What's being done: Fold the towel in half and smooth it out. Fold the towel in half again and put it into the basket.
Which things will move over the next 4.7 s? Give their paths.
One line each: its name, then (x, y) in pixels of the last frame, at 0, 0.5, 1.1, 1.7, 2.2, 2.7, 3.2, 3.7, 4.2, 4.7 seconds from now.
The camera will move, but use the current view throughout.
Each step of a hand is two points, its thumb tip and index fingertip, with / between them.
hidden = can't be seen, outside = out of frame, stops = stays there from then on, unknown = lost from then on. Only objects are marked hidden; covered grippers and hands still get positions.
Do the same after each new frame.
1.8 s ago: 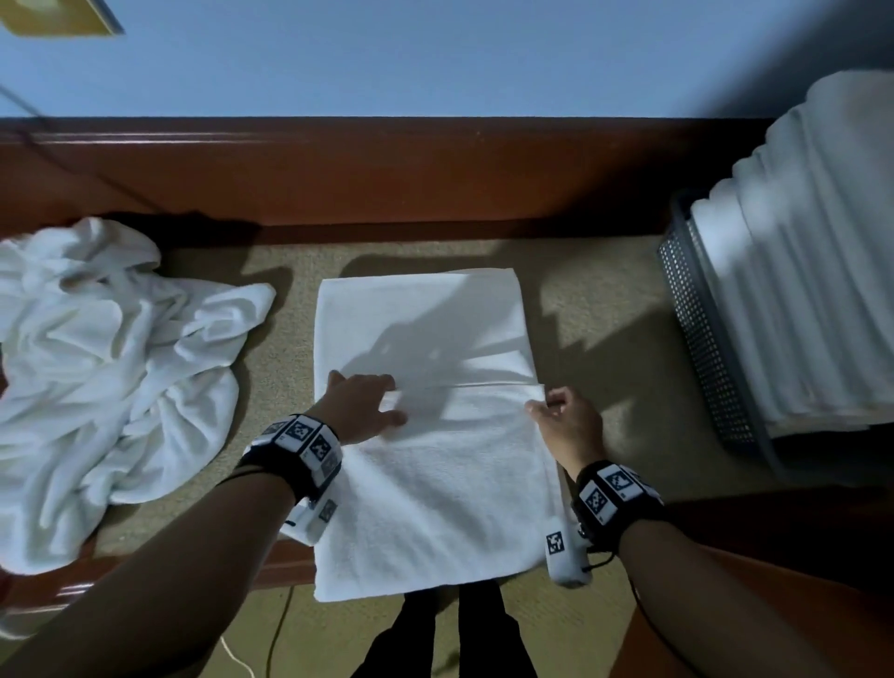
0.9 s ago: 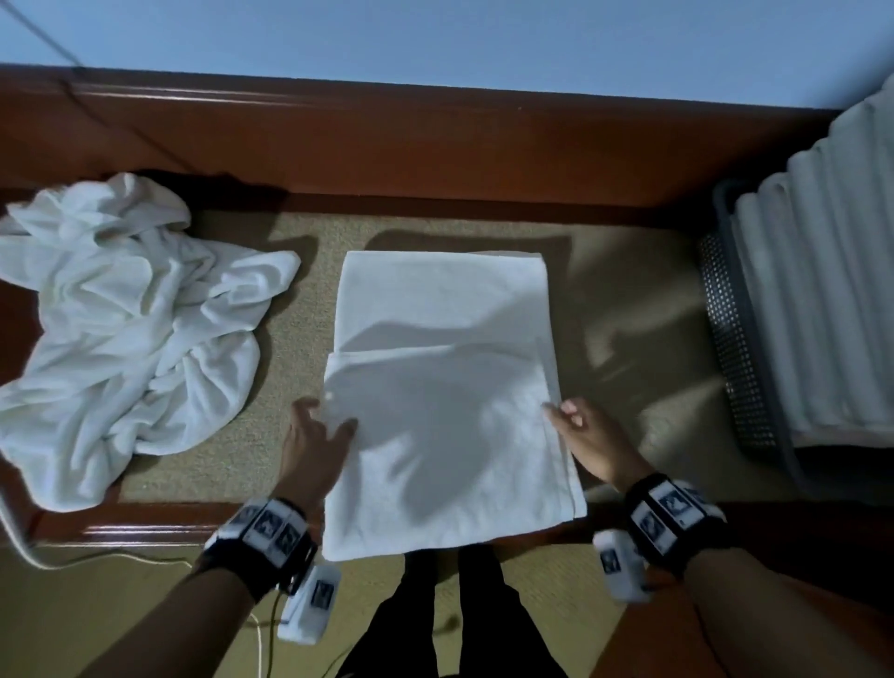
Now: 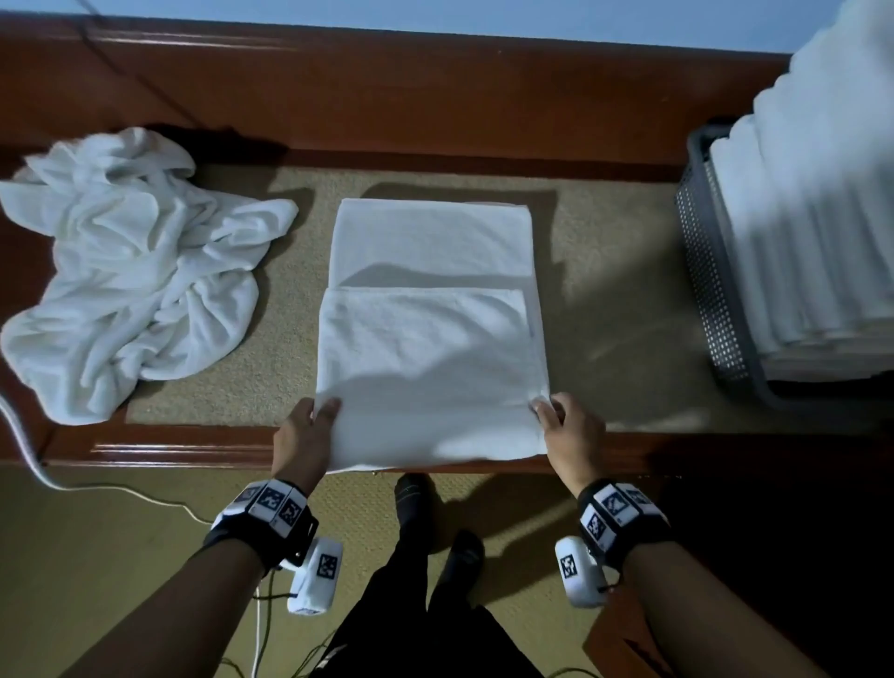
white hotel towel with gold lettering: (433, 330) (434, 337) (435, 347) (433, 348) (433, 347) (434, 355) (436, 365) (438, 362) (435, 297) (432, 290)
left hand: (332, 397)/(328, 417) (326, 400)/(331, 427) (318, 427)/(323, 453) (330, 372)/(326, 396) (329, 421)/(329, 446) (333, 463)/(312, 463) (338, 475)/(312, 469) (267, 391)/(307, 386) (346, 242)/(329, 254) (347, 211)/(341, 246)
right hand: (535, 402)/(543, 412) (530, 397)/(545, 407) (544, 439)/(550, 444) (529, 372)/(535, 382) (526, 421)/(538, 429) (521, 465)/(550, 446) (551, 466)/(564, 468) (597, 425)/(563, 396) (521, 247)/(530, 265) (509, 236)/(522, 263)

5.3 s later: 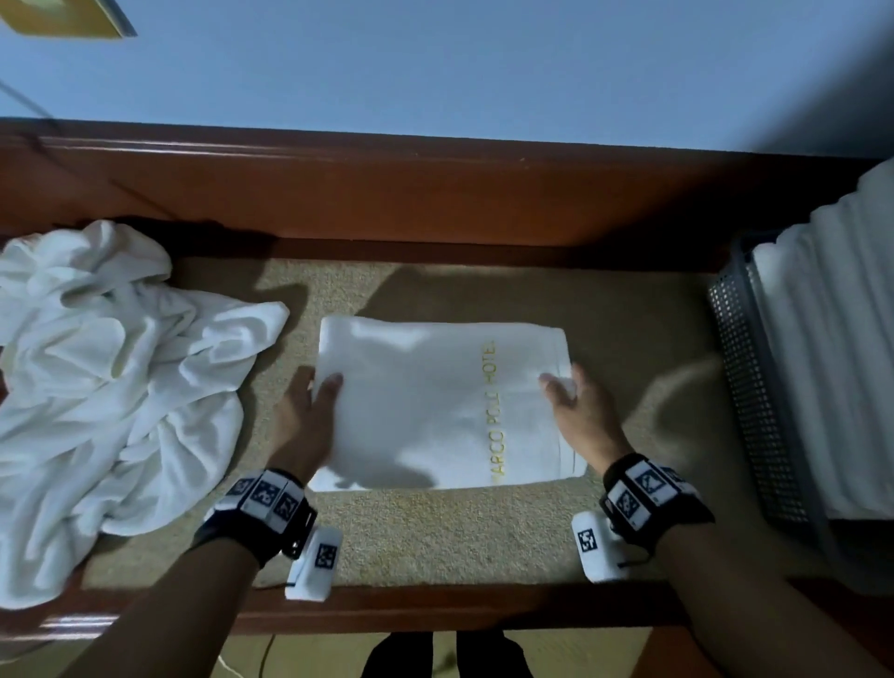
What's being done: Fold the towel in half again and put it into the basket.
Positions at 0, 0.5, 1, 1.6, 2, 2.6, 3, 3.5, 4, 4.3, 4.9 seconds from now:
white hotel towel with gold lettering: (447, 404) (448, 391) (441, 393) (440, 390) (440, 394) (578, 370) outside outside outside outside outside
left hand: (336, 374)/(330, 384) (362, 380)/(333, 344) (368, 393)/(355, 349) (354, 347)/(335, 312) (353, 380)/(325, 392) (424, 277)/(405, 278) outside/(884, 98) outside outside outside outside
right hand: (543, 376)/(550, 375) (541, 368)/(575, 336) (524, 394)/(532, 350) (521, 340)/(539, 310) (517, 385)/(544, 386) (747, 373)/(722, 365) outside outside outside outside outside

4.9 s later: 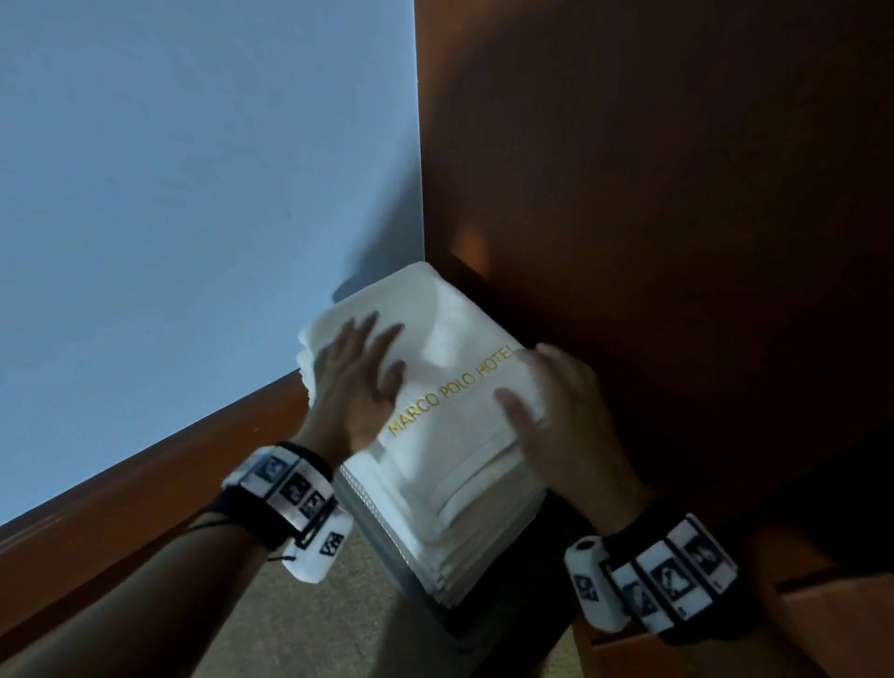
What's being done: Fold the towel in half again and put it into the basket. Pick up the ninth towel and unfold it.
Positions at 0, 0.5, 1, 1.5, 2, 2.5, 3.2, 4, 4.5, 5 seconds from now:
white hotel towel with gold lettering: (426, 380) (398, 463) hidden hidden hidden hidden hidden hidden hidden hidden
left hand: (400, 364)/(397, 324) (324, 409)/(312, 382) outside unknown
right hand: (500, 388)/(518, 349) (487, 476)/(502, 423) (290, 628)/(278, 603) outside outside outside unknown

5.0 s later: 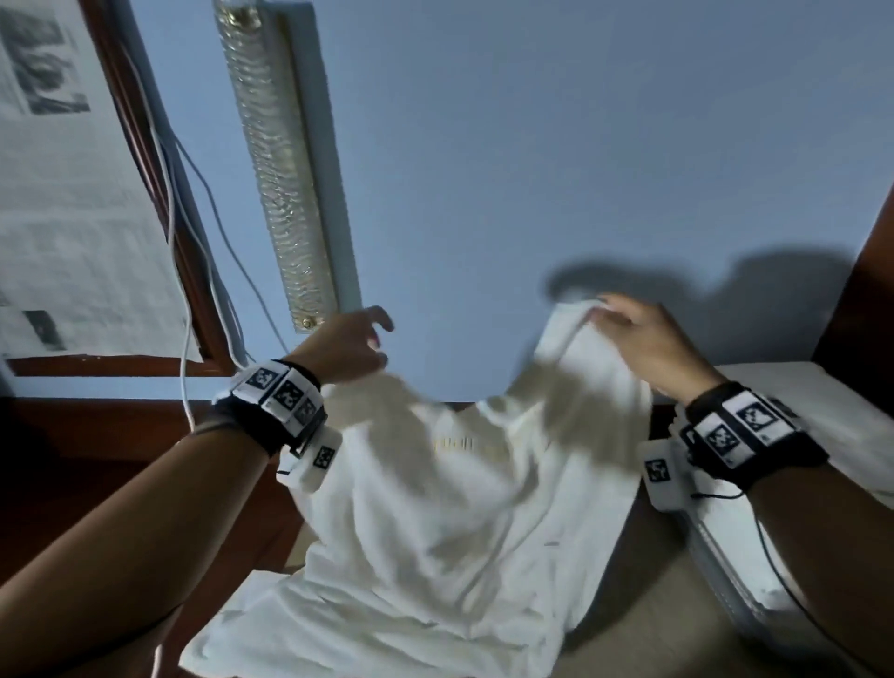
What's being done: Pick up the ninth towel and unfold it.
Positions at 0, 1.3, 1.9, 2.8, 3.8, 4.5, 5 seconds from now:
white hotel towel with gold lettering: (454, 524) (433, 523) (410, 464) (484, 489) (447, 462) (478, 472) (496, 487)
left hand: (387, 360)/(394, 335) (485, 335)/(475, 317) (305, 225)/(311, 241) (426, 296)/(439, 293) (273, 310)/(270, 326) (371, 374)/(374, 383) (417, 322)/(420, 327)
right hand: (593, 313)/(577, 308) (468, 275)/(477, 267) (578, 437)/(569, 434) (564, 373)/(565, 378) (663, 299)/(655, 308) (548, 290)/(577, 318) (510, 301)/(515, 303)

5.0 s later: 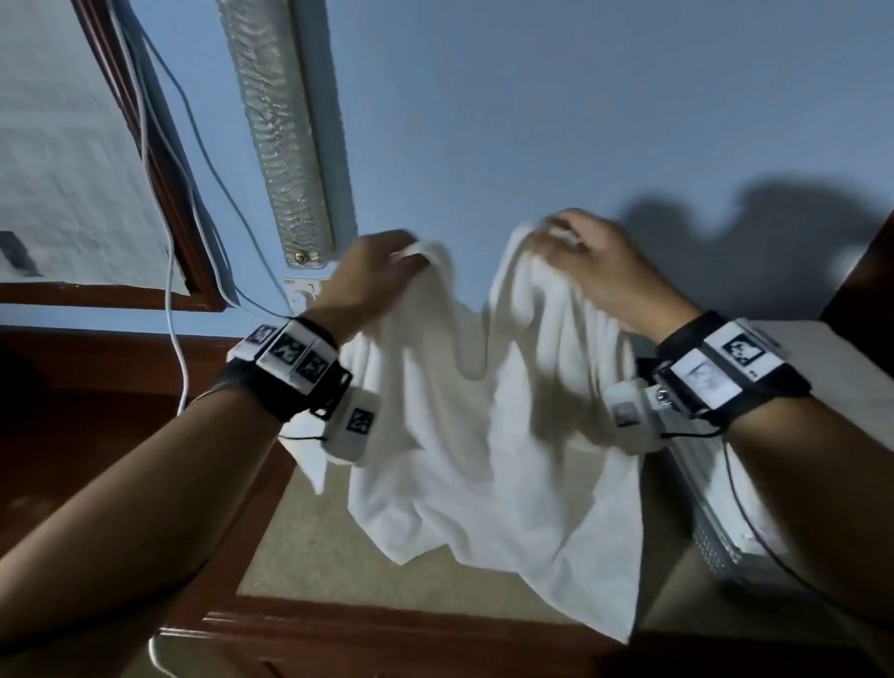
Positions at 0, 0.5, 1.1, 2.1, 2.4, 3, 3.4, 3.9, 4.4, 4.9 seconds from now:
white hotel towel with gold lettering: (496, 433) (501, 416) (490, 414) (488, 420) (462, 496) (484, 485) (487, 498) (488, 478) (487, 458) (509, 427)
left hand: (424, 258)/(426, 264) (355, 340)/(360, 345) (300, 252)/(303, 258) (254, 221)/(274, 231) (378, 237)/(369, 237) (484, 332)/(477, 317) (430, 301)/(419, 282) (475, 319)/(478, 307) (450, 354)/(450, 345) (222, 351)/(217, 339)
right hand: (530, 238)/(533, 241) (550, 258)/(551, 263) (597, 274)/(593, 279) (535, 311)/(557, 297) (517, 224)/(509, 235) (510, 319)/(521, 322) (497, 347)/(506, 350) (484, 313)/(495, 310) (533, 263)/(540, 259) (702, 278)/(711, 281)

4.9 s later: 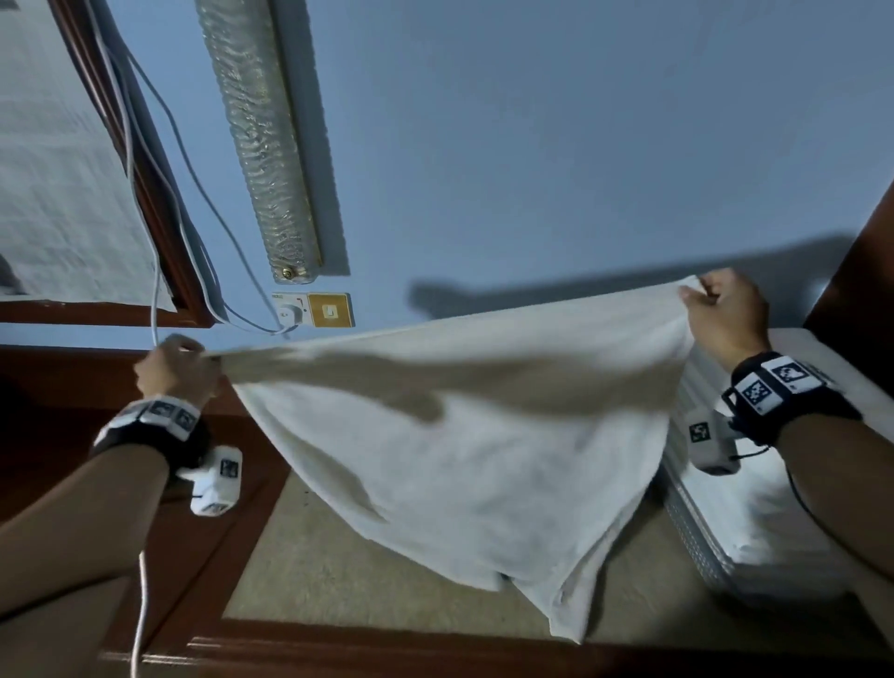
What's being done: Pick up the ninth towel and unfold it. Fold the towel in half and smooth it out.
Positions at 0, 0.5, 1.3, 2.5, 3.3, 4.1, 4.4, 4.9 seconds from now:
white hotel towel with gold lettering: (496, 440) (455, 374) (449, 382) (460, 465) (445, 496) (478, 509) (429, 489) (385, 515)
left hand: (207, 369)/(201, 357) (170, 151)/(165, 140) (192, 249)/(170, 274) (300, 207)/(299, 207) (416, 281)/(410, 302) (459, 321)/(440, 308) (344, 285)/(333, 262) (179, 282)/(196, 272)
right hand: (683, 289)/(692, 291) (724, 188)/(737, 169) (708, 236)/(709, 238) (635, 209)/(633, 242) (500, 313)/(488, 307) (463, 344)/(473, 341) (525, 435)/(531, 412) (525, 305)/(568, 296)

